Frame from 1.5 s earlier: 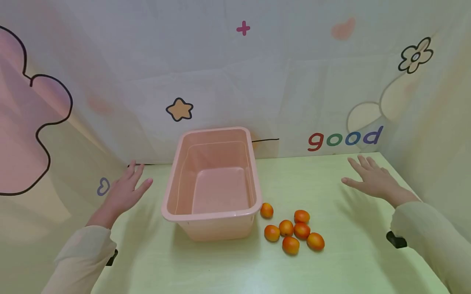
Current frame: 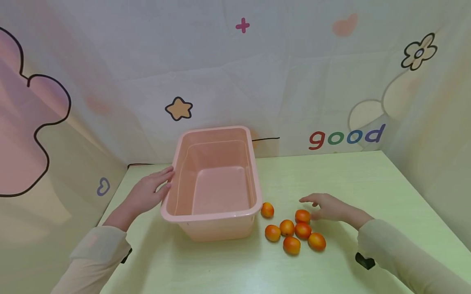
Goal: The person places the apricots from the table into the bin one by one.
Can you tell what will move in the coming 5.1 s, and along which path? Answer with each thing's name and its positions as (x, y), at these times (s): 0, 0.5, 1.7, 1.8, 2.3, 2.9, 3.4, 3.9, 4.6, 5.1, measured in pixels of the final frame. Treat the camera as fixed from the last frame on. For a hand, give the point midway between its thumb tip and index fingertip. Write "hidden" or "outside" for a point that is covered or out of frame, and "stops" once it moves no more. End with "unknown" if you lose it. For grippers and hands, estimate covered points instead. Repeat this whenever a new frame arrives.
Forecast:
orange-red apricot: (303, 216) (302, 216) (293, 183) (291, 178) (271, 159) (240, 167) (232, 189) (228, 196) (232, 200) hidden
right hand: (301, 205) (298, 210) (289, 181) (287, 177) (268, 160) (244, 168) (232, 188) (229, 195) (232, 199) (228, 181)

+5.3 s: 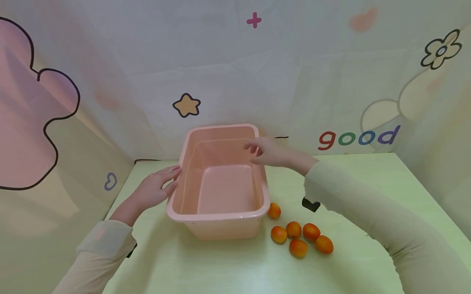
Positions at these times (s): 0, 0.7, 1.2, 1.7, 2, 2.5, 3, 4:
orange-red apricot: (274, 211) (274, 211) (274, 211) (278, 195) (277, 176) (266, 152) (240, 154) (222, 184)
right hand: (250, 156) (274, 195) (270, 205) (277, 193) (276, 177) (268, 153) (243, 154) (224, 184)

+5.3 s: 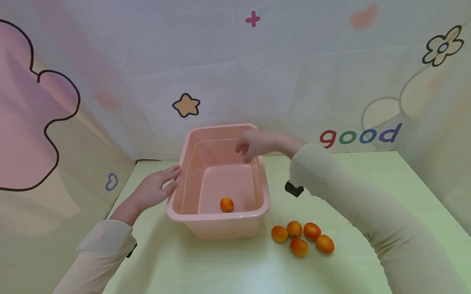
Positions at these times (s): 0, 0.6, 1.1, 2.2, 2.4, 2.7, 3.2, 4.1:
orange-red apricot: (294, 229) (294, 229) (294, 229) (294, 229) (296, 234) (295, 240) (293, 236) (292, 205)
right hand: (243, 156) (282, 182) (288, 214) (290, 226) (292, 220) (290, 224) (287, 231) (289, 204)

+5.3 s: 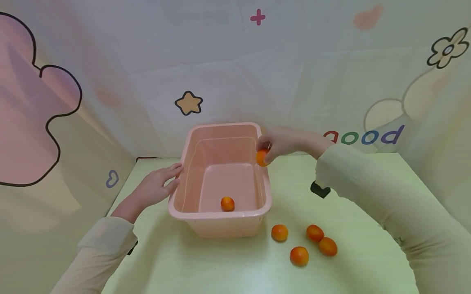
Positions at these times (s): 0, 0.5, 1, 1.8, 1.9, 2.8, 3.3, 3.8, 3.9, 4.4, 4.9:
orange-red apricot: (263, 158) (236, 155) (222, 161) (213, 177) (213, 179) (210, 209) stops
right hand: (263, 158) (237, 157) (223, 162) (215, 178) (215, 180) (213, 180) (215, 173) (237, 161) (243, 157) (274, 166) (276, 203)

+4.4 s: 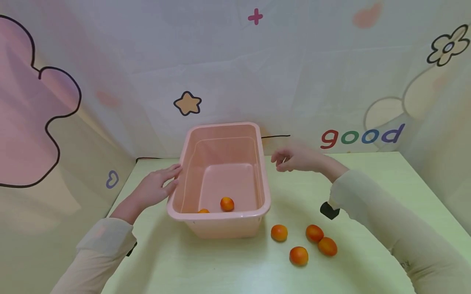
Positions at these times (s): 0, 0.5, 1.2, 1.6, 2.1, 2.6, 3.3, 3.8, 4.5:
orange-red apricot: (279, 233) (279, 233) (278, 233) (277, 230) (283, 214) (285, 193) (277, 169) (258, 160) (236, 154)
right hand: (273, 166) (275, 203) (275, 227) (277, 225) (281, 212) (282, 194) (276, 171) (261, 163) (240, 157)

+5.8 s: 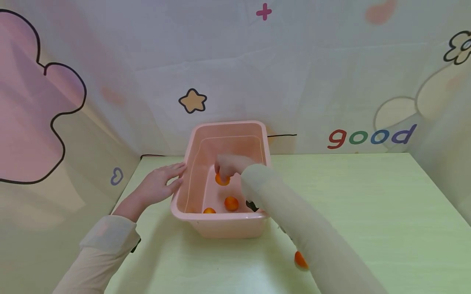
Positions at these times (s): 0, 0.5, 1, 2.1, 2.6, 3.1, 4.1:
right hand: (223, 178) (224, 179) (224, 175) (265, 162) (287, 173) (302, 198) (312, 228)

